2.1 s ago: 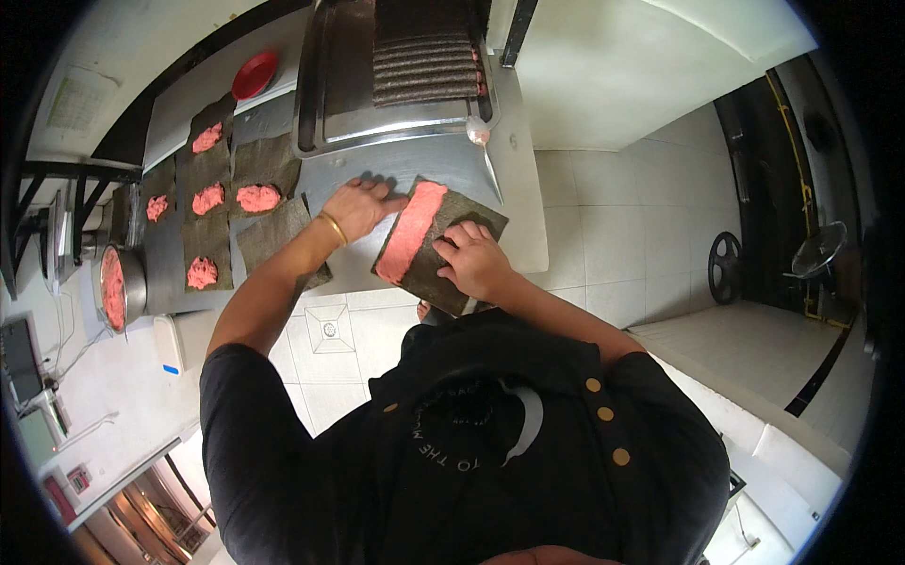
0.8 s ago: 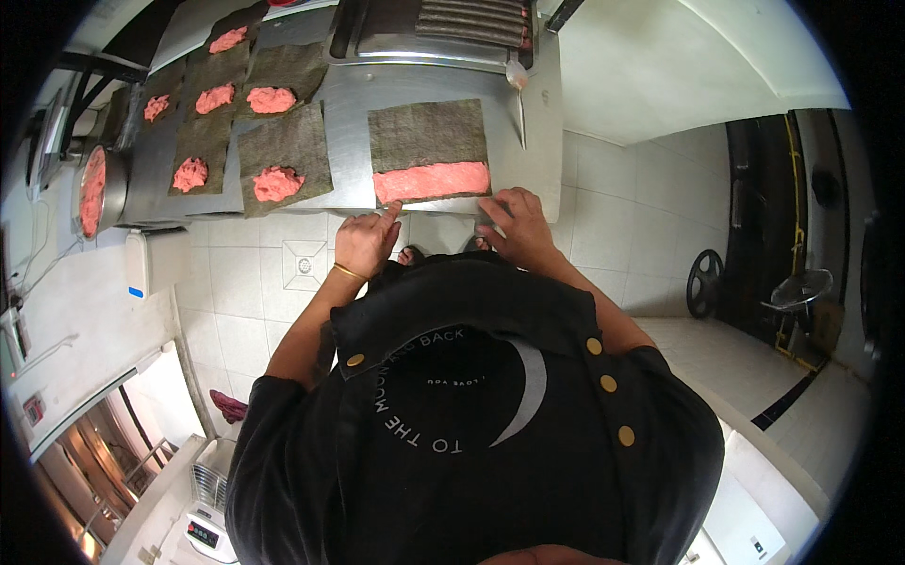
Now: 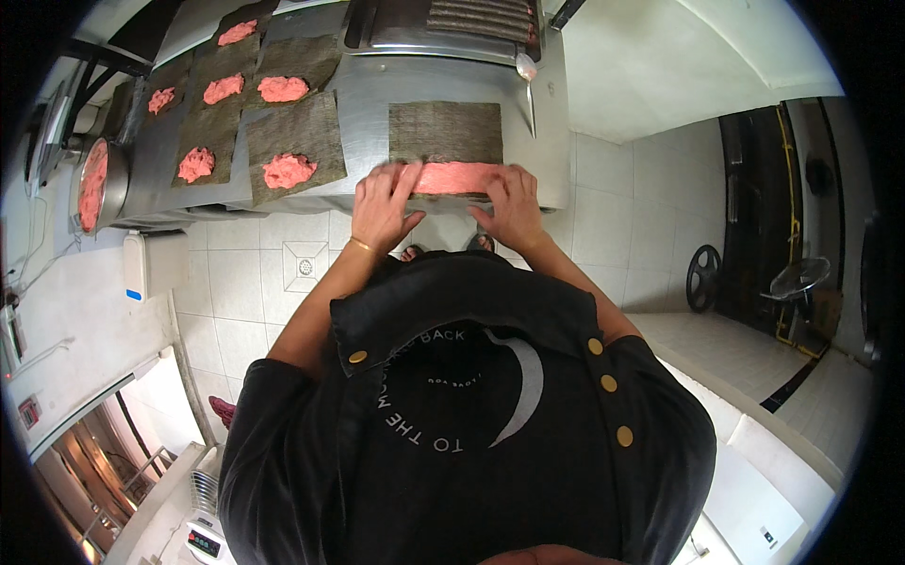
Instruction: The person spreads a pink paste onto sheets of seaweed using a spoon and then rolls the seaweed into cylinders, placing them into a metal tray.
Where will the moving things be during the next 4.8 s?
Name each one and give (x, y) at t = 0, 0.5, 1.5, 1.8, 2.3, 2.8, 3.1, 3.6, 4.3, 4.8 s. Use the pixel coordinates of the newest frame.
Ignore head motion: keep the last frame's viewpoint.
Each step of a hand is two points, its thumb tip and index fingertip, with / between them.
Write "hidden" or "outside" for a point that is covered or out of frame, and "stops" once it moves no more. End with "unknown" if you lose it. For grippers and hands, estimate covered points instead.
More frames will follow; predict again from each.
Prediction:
seaweed sheet rolled with pink paste: (445, 151) (442, 149) (442, 133) (442, 135) (445, 139) stops
left hand: (419, 215)/(417, 159) (422, 198)/(426, 130) (441, 168)/(426, 124) (439, 167)/(422, 123) (438, 187)/(436, 159) (438, 201)/(438, 158) (440, 200)/(444, 156) (443, 210)/(440, 164) (447, 208)/(439, 158) (443, 219)/(450, 178)
right hand: (474, 209)/(479, 177) (460, 204)/(472, 139) (463, 174)/(465, 130) (455, 211)/(456, 166) (445, 210)/(451, 162) (446, 209)/(451, 160) (445, 206)/(449, 159) (459, 207)/(471, 161) (459, 206)/(460, 162) (484, 208)/(482, 173)

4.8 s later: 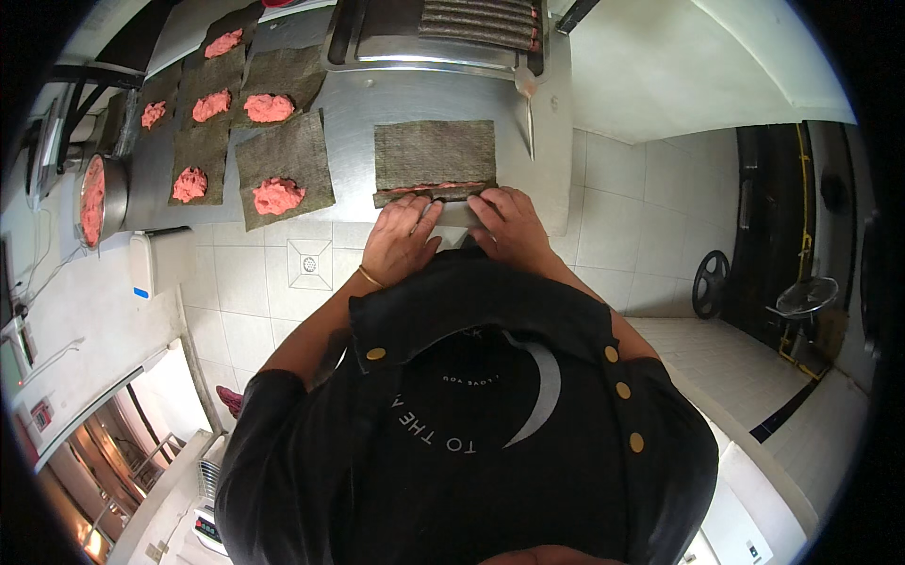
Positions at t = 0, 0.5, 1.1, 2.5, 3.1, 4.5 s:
left hand: (435, 242)/(442, 203) (436, 223)/(444, 189) (427, 199)/(437, 180) (430, 182)/(432, 169) (431, 184)/(434, 164) (433, 205)/(429, 184)
right hand: (477, 232)/(475, 197) (460, 221)/(459, 188) (457, 204)/(452, 182) (448, 188)/(448, 166) (445, 190)/(451, 170) (443, 206)/(445, 183)

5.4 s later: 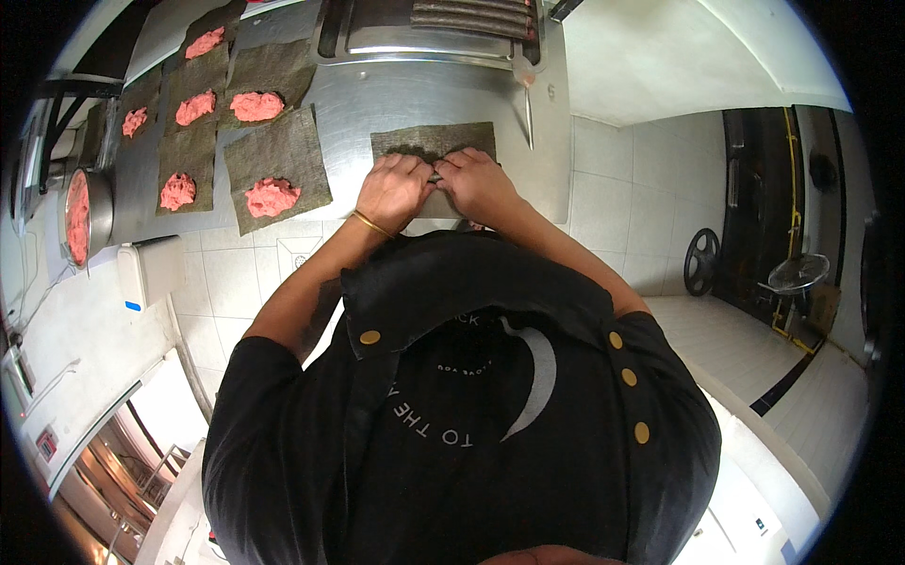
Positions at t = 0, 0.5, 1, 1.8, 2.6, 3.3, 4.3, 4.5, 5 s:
left hand: (430, 187)/(427, 171) (435, 210)/(435, 169) (433, 189)/(431, 154) (435, 176)/(439, 154) (405, 194)/(410, 157) (388, 197)/(380, 152) (265, 223)/(244, 208) (232, 247)/(216, 239) (324, 217)/(316, 189)
right hand: (444, 183)/(438, 168) (450, 191)/(442, 165) (447, 182)/(445, 151) (381, 111)/(368, 72) outside (379, 180)/(392, 155) (275, 5)/outside (263, 1)/outside (392, 49)/(396, 63)

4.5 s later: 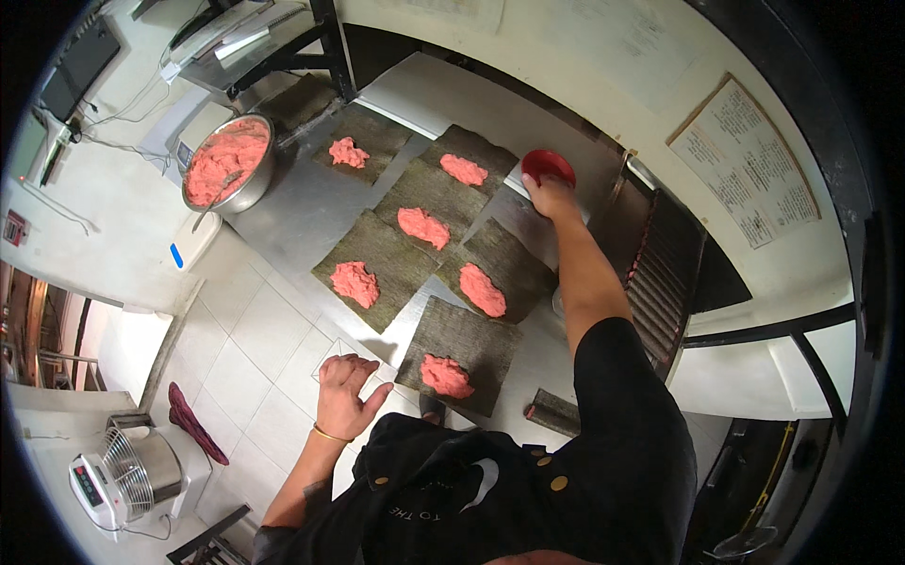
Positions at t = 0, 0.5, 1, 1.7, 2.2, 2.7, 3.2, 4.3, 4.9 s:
seaweed sheet rolled with pink paste: (557, 414) (557, 414) (561, 409) (562, 410) (563, 405) (564, 403) (566, 398) (563, 433) (554, 433)
left hand: (390, 387)/(377, 366) (478, 420)/(489, 398) (514, 385)/(528, 377) (517, 387)/(533, 376) (543, 410)/(548, 396) (549, 410)/(559, 395) (550, 401)/(557, 386) (538, 429)/(554, 415) (540, 438)/(549, 423)
right hand: (522, 175)/(540, 173) (600, 334)/(590, 340) (532, 407)/(550, 395) (574, 426)/(593, 413) (561, 420)/(571, 406) (563, 414)/(572, 398) (567, 410)/(575, 393) (572, 454)/(584, 439) (556, 445)/(565, 432)

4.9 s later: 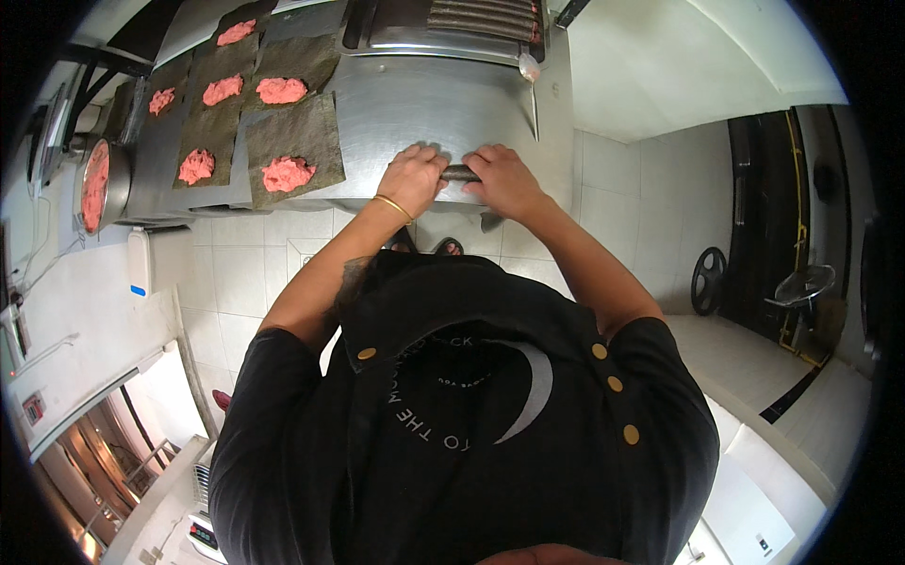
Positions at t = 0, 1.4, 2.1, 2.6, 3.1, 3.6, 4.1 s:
seaweed sheet rolled with pink paste: (455, 172) (435, 83) (474, 47) (486, 45) (489, 43) (496, 45) (487, 39)
left hand: (443, 186)/(443, 165) (415, 94)/(419, 75) (453, 51)/(458, 38) (463, 48)/(466, 35) (457, 48)/(468, 33) (464, 49)/(468, 34) (514, 58)/(515, 44)
right hand: (467, 185)/(468, 167) (457, 98)/(452, 80) (496, 60)/(493, 47) (508, 60)/(508, 48) (520, 53)/(513, 41) (600, 48)/(605, 54) (524, 331)/(525, 343)

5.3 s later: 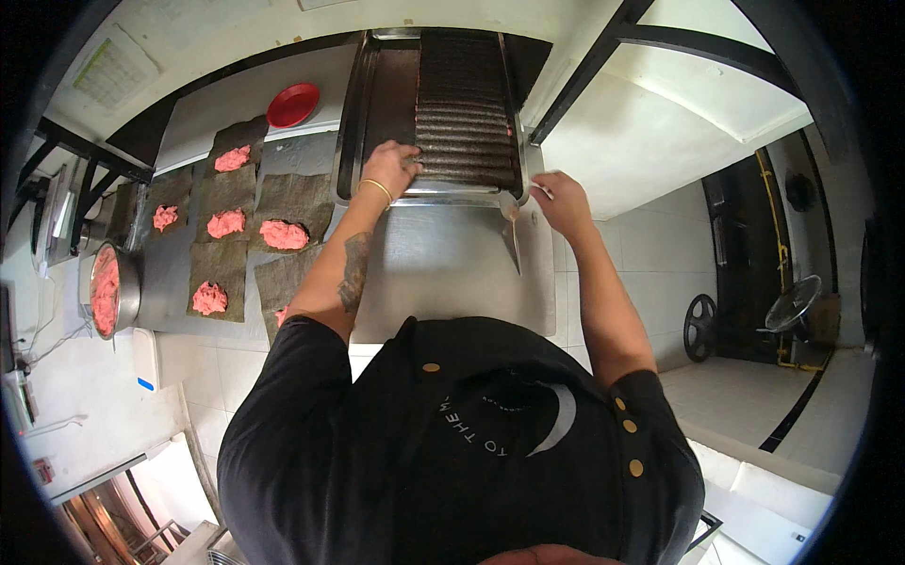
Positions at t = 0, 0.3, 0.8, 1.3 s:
left hand: (416, 166)/(412, 149) (427, 180)/(428, 161) (423, 177)/(425, 164) (437, 181)/(449, 163)
right hand: (532, 190)/(534, 178) (506, 187)/(506, 171) (503, 184)/(501, 167) (490, 186)/(484, 167)

